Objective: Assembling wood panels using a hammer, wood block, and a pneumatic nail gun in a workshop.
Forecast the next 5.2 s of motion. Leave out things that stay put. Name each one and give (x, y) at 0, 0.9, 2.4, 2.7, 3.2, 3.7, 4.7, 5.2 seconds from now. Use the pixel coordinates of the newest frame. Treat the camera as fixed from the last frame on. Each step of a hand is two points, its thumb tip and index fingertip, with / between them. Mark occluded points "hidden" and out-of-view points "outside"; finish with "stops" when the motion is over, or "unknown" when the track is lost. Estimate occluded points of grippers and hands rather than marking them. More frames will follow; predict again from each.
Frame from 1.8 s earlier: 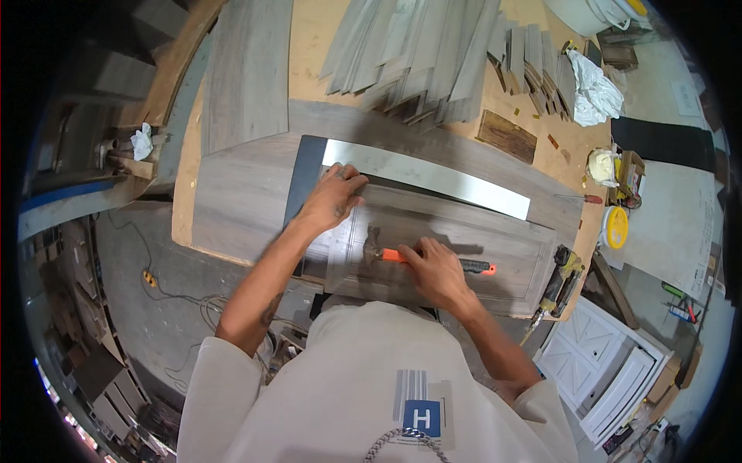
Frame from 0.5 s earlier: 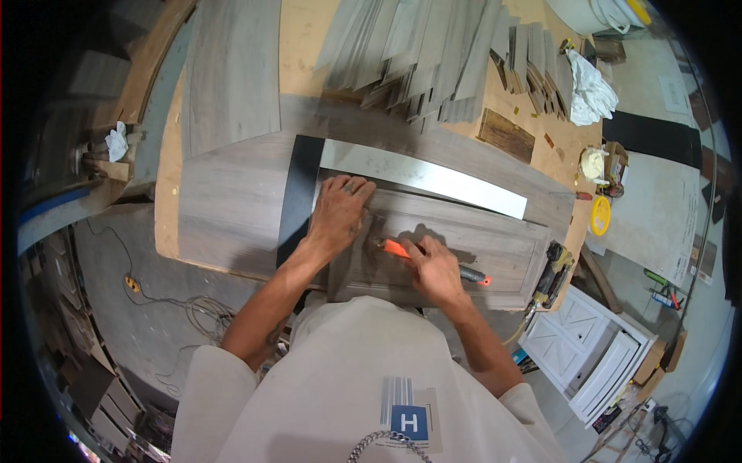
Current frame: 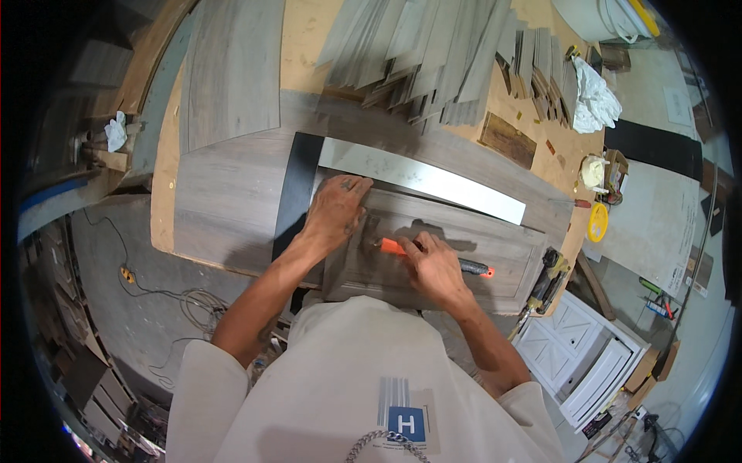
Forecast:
orange-handled claw hammer: (422, 253) (363, 172) (355, 163) (373, 163) (416, 189) (398, 191) (443, 184) (443, 179)
grey wooden cabinet door panel: (436, 252) (426, 256) (420, 258) (422, 258) (423, 253) (416, 255) (423, 250) (422, 250)
left hand: (360, 209)/(369, 182) (372, 233)/(330, 221) (379, 226)/(342, 214) (378, 227)/(342, 215) (368, 223)/(339, 201) (365, 226)/(337, 197) (373, 223)/(364, 187) (373, 222)/(365, 189)
right hand: (409, 261)/(403, 240) (348, 188)/(336, 180) (336, 174)/(312, 166) (352, 184)/(336, 172) (403, 191)/(397, 176) (379, 193)/(379, 178) (425, 192)/(415, 169) (425, 183)/(418, 158)

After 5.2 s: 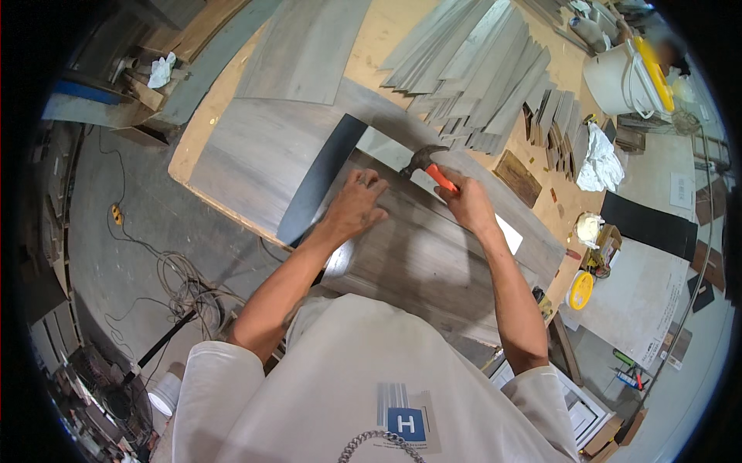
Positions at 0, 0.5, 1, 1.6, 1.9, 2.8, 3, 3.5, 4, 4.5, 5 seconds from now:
orange-handled claw hammer: (457, 193) (447, 207) (444, 189) (451, 192) (467, 224) (458, 223) (381, 226) (364, 235) (424, 260) (533, 174) (522, 207)
grey wooden cabinet door panel: (422, 255) (431, 255) (431, 254) (429, 250) (429, 254) (427, 276) (426, 282) (428, 281) (428, 276) (429, 279) (425, 268)
yellow-brown wood block: (518, 178) (518, 178) (518, 178) (518, 178) (518, 178) (518, 178) (518, 178) (518, 178) (518, 178) (515, 175) (500, 199)
left hand: (384, 217)/(386, 186) (379, 218)/(362, 181) (369, 229)/(351, 206) (386, 203)/(389, 174) (387, 213)/(393, 192) (355, 273)/(330, 256) (356, 277)/(332, 261) (384, 281)/(345, 277) (388, 284)/(348, 277) (362, 288)/(343, 272) (350, 261)/(331, 251)
right hand: (440, 192)/(440, 170) (432, 207)/(435, 184) (427, 188)/(429, 169) (433, 190)/(437, 171) (456, 217)/(460, 206) (447, 221)/(452, 210) (368, 239)/(361, 223) (353, 244)/(349, 225) (414, 264)/(418, 254) (522, 181)/(533, 158) (505, 217)/(528, 185)

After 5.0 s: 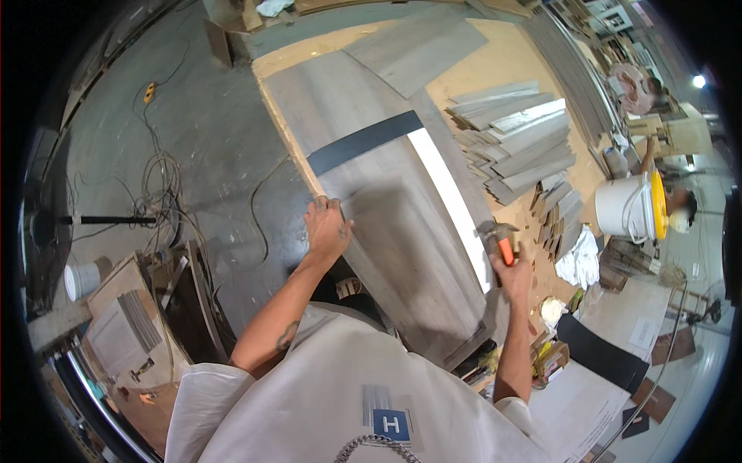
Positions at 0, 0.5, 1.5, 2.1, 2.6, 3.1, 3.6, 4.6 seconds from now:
orange-handled claw hammer: (508, 257) (424, 297) (449, 344) (452, 346) (418, 290) (485, 351) (457, 335) (679, 419)
grey wooden cabinet door panel: (408, 264) (420, 283) (408, 268) (395, 251) (425, 253) (511, 233) (577, 236) (627, 456)
yellow-brown wood block: (492, 243) (420, 265) (399, 254) (399, 254) (407, 225) (481, 319) (461, 319) (668, 329)
left hand: (347, 223)/(336, 206) (353, 213)/(351, 192) (369, 204)/(364, 174) (338, 189)/(324, 166) (374, 172)/(370, 135) (528, 137)/(542, 74) (608, 157)/(658, 119) unknown
right hand: (491, 257)/(519, 243) (411, 293)/(445, 272) (450, 337)/(456, 344) (449, 340)/(458, 350) (398, 283)/(442, 261) (480, 334)/(488, 332) (454, 327)/(472, 337) unknown

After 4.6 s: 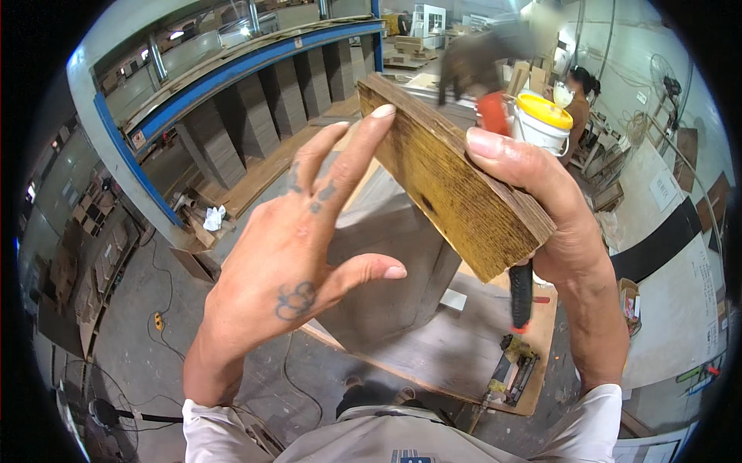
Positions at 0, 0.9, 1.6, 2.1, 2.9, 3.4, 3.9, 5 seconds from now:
orange-handled claw hammer: (507, 174) (537, 107) (530, 89) (489, 182) (496, 93) (513, 71) (557, 11) (489, 68)
grey wooden cabinet door panel: (383, 260) (353, 270) (346, 263) (334, 265) (365, 253) (363, 256) (370, 257) (376, 251)
yellow-brown wood block: (452, 179) (425, 184) (425, 182) (400, 171) (381, 169) (381, 174) (381, 174) (366, 165)
left hand: (399, 256)/(377, 114) (365, 234)/(390, 110) (367, 233)/(390, 110) (352, 190)/(379, 108) (351, 215)/(340, 186) (344, 226)/(335, 207) (347, 223)/(338, 205) (335, 221)/(324, 198)
right hand: (533, 139)/(483, 147) (518, 107)/(511, 109) (521, 116)/(508, 68) (441, 209)/(458, 172) (478, 126)/(468, 108) (503, 98)/(487, 68) (537, 43)/(527, 3) (483, 94)/(470, 51)

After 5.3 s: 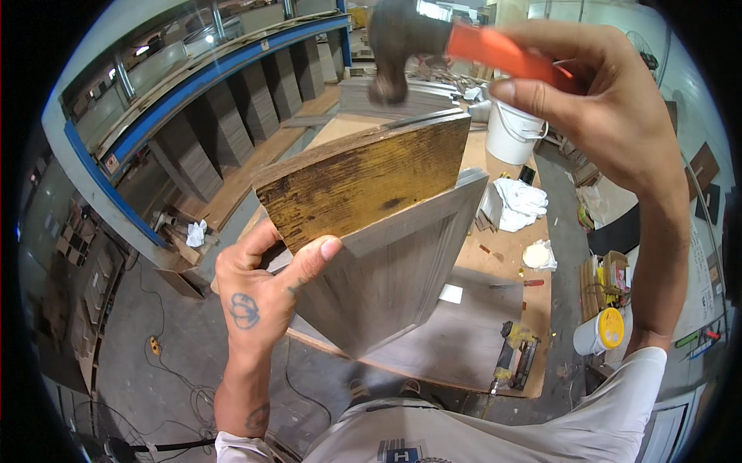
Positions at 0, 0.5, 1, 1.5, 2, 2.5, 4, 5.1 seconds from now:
orange-handled claw hammer: (504, 58) (564, 116) (513, 335) (486, 347) (488, 259) (492, 261) (488, 334) (480, 314)
grey wooden cabinet door panel: (385, 275) (355, 287) (366, 267) (403, 268) (417, 267) (382, 288) (353, 356) (386, 336)
yellow-brown wood block: (365, 182) (441, 97) (480, 320) (463, 337) (474, 338) (474, 338) (489, 316) (494, 311)
left hand: (335, 243)/(319, 217) (308, 286)/(268, 253) (321, 263)/(315, 213) (393, 226)/(435, 175) (360, 264)/(362, 208) (315, 315)/(268, 297) (307, 377)/(315, 369) (351, 353)/(353, 368)
right hand: (497, 98)/(478, 47) (518, 114)/(520, 98) (499, 328)/(502, 326) (476, 344)/(484, 347) (466, 240)/(464, 227) (456, 238)/(477, 216) (480, 337)/(492, 323) (475, 312)/(480, 319)

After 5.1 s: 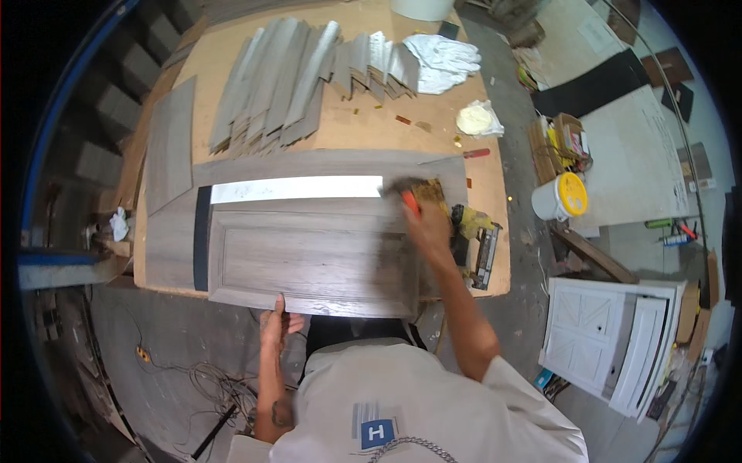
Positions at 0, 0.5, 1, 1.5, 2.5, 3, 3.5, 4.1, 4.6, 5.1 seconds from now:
orange-handled claw hammer: (414, 206) (381, 162) stops
grey wooden cabinet door panel: (311, 257) (321, 254) (281, 254) (294, 256) (321, 270) (278, 258) (303, 294) (315, 258) (323, 255) (284, 262)
yellow pneumatic nail gun: (475, 244) (486, 244) (396, 247) (384, 253) (461, 226) (461, 226) (461, 226) (461, 226) (461, 226) (475, 249)
left hand: (279, 295)/(291, 306) (246, 238)/(227, 224) (244, 241)/(234, 211) (242, 253)/(230, 227) (237, 281)/(218, 279) (160, 241)/(167, 232) (175, 275)/(186, 272) (254, 324)/(265, 311) (273, 296)/(275, 290) (244, 296)/(231, 297)
right hand: (407, 204)/(416, 210) (483, 243)/(512, 232) (430, 261)/(439, 259) (398, 254)/(408, 254) (417, 282)/(444, 267) (448, 297)/(449, 288) (451, 305)/(462, 290) (429, 258)/(420, 236) (431, 187)/(444, 176) (485, 231)/(490, 236)

